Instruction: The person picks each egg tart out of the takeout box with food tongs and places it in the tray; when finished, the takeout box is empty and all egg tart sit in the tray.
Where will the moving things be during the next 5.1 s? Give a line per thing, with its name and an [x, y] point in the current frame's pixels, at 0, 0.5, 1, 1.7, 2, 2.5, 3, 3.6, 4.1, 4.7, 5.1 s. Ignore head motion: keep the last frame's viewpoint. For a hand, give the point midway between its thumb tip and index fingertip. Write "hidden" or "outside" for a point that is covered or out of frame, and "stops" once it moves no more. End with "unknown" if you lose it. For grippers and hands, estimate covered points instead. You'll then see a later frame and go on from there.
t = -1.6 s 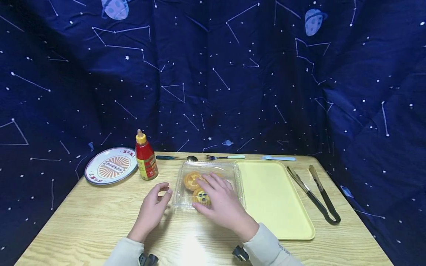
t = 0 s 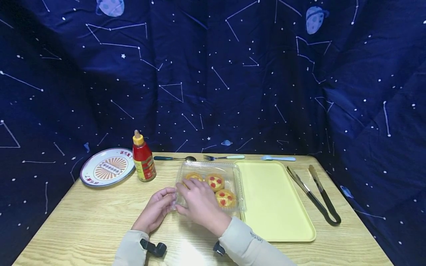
clear plastic takeout box: [209, 188] [211, 187] [210, 186] [210, 186] [209, 185] [210, 185] [209, 183] [210, 175] [210, 168] stops
right hand: [181, 194] [190, 193] [211, 192] [226, 192] [230, 190] [231, 188] [231, 170] [246, 143] [244, 145] [242, 156] [243, 155]

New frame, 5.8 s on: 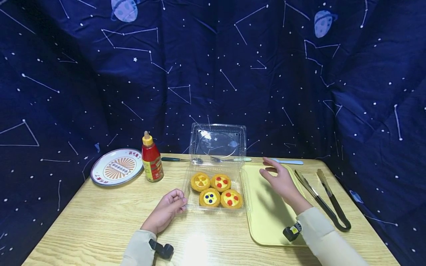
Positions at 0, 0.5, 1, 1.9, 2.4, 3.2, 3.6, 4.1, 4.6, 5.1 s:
metal food tongs with black handle: [326, 199] [326, 199] [326, 199] [323, 197] [323, 197] [326, 192] [315, 187] [296, 187] [276, 186] [253, 189]
right hand: [266, 164] [289, 172] [311, 179] [323, 187] [324, 187] [326, 184] [314, 180] [295, 179] [272, 181] [250, 185]

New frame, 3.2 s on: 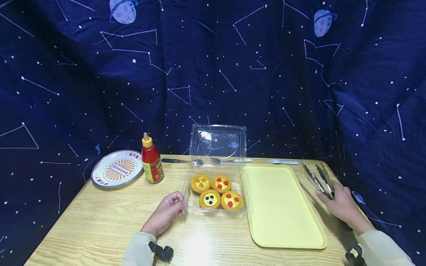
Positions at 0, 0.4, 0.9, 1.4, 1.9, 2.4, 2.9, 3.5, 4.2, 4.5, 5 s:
metal food tongs with black handle: [328, 193] [316, 188] [297, 188] [276, 187] [253, 190] [238, 190] [228, 188] [226, 187] [223, 188] [226, 184] [239, 180]
egg tart with yellow fruit pieces: [201, 183] [201, 183] [201, 183] [201, 183] [201, 183] [201, 183] [201, 183] [201, 183] [199, 182] [200, 176] [211, 169]
right hand: [328, 185] [316, 181] [295, 180] [273, 182] [250, 186] [234, 185] [225, 184] [222, 186] [220, 186] [223, 181] [237, 178]

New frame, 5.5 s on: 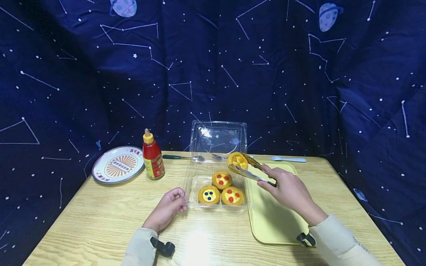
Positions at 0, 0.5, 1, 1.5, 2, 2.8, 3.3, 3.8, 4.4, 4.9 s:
metal food tongs with black handle: [266, 177] [283, 177] [283, 180] [279, 180] [286, 178] [262, 184] [251, 185] [246, 185] [244, 186] [251, 181]
egg tart with yellow fruit pieces: [238, 162] [258, 163] [259, 169] stops
right hand: [265, 174] [283, 173] [281, 177] [278, 177] [282, 173] [260, 179] [248, 182] [245, 184] [243, 184] [247, 179]

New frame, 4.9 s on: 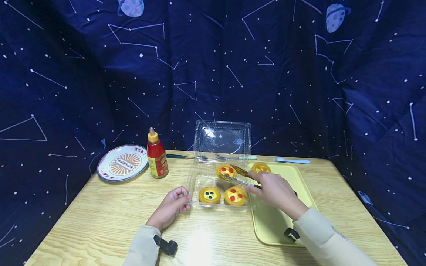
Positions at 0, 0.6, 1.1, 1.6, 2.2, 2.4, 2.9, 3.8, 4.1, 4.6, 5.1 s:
metal food tongs with black handle: [255, 182] [278, 178] [300, 176] [312, 179] [309, 183] [308, 183] [312, 183] [299, 185] [287, 185] [266, 189] [248, 191]
egg tart with red berries: [226, 173] [249, 164] [270, 161] [285, 165] [284, 171] stops
right hand: [251, 180] [276, 175] [297, 173] [309, 175] [306, 180] [305, 181] [309, 180] [295, 179] [281, 181] [261, 186] [244, 189]

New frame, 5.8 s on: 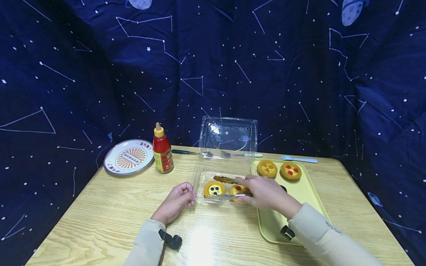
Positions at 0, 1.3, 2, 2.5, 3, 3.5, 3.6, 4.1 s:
metal food tongs with black handle: [244, 189] [254, 187] [286, 192] [304, 197] [306, 198] [303, 200] [302, 200] [308, 198]
egg tart with blueberries: [214, 191] [221, 182] [249, 179] [269, 182] [274, 186] [273, 188] stops
right hand: [240, 189] [249, 186] [278, 189] [297, 193] [301, 195] [298, 196] [298, 197] [303, 194]

